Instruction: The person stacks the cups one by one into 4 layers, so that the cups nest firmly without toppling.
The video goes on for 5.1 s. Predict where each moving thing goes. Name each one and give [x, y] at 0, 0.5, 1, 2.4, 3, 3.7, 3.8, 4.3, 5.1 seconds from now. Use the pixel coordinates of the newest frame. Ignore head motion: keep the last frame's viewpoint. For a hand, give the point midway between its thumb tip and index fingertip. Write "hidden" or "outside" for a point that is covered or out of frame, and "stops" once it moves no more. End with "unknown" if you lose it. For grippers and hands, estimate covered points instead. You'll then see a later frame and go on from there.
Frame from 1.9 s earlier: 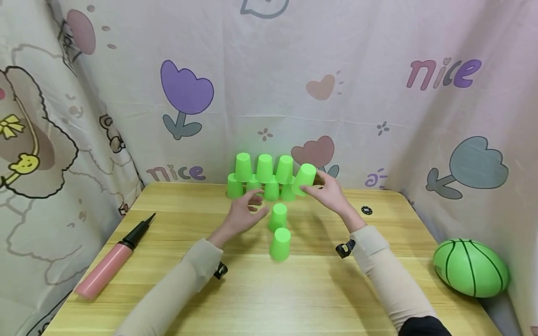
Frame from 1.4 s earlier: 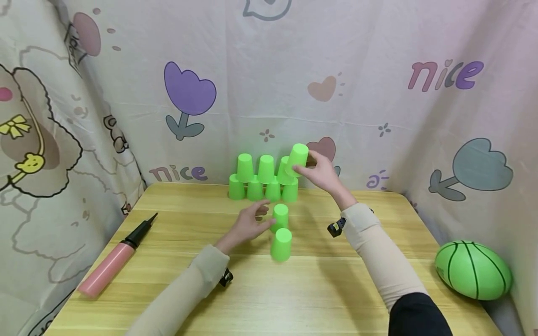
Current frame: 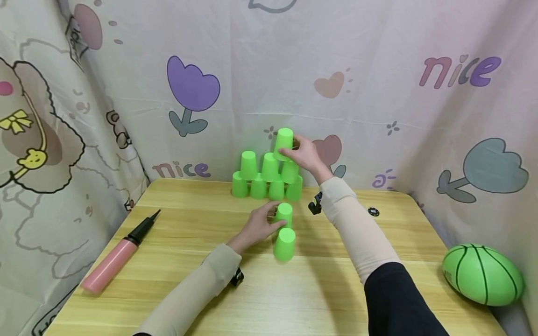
green plastic cup: [284, 217] [285, 216] [285, 217] [264, 187] [259, 160] [259, 146] [259, 145] stops
left hand: [280, 214] [281, 214] [282, 215] [259, 182] [255, 154] [253, 140] [253, 139] [254, 136] [253, 134]
right hand: [278, 144] [277, 144] [277, 144] [297, 172] [296, 211] [290, 242] [288, 243] [281, 247] [280, 248]

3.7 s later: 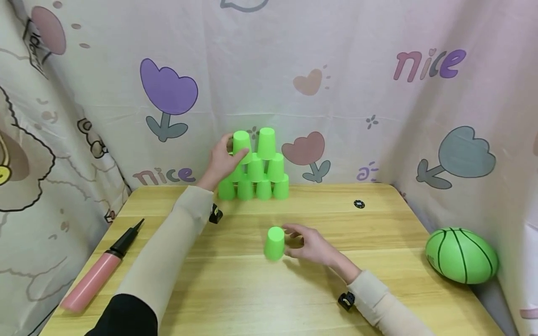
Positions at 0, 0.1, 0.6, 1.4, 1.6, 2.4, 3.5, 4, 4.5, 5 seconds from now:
green plastic cup: [275, 243] [275, 243] [274, 243] [274, 242] [274, 243] [275, 242] [272, 159] [263, 129] [258, 117] [255, 114]
left hand: [235, 141] [235, 140] [237, 137] [235, 135] [231, 133] [214, 169] [216, 175] stops
right hand: [278, 241] [277, 242] [270, 247] [268, 248] [268, 248] [269, 248] [265, 161] [256, 131] [250, 119] [248, 117]

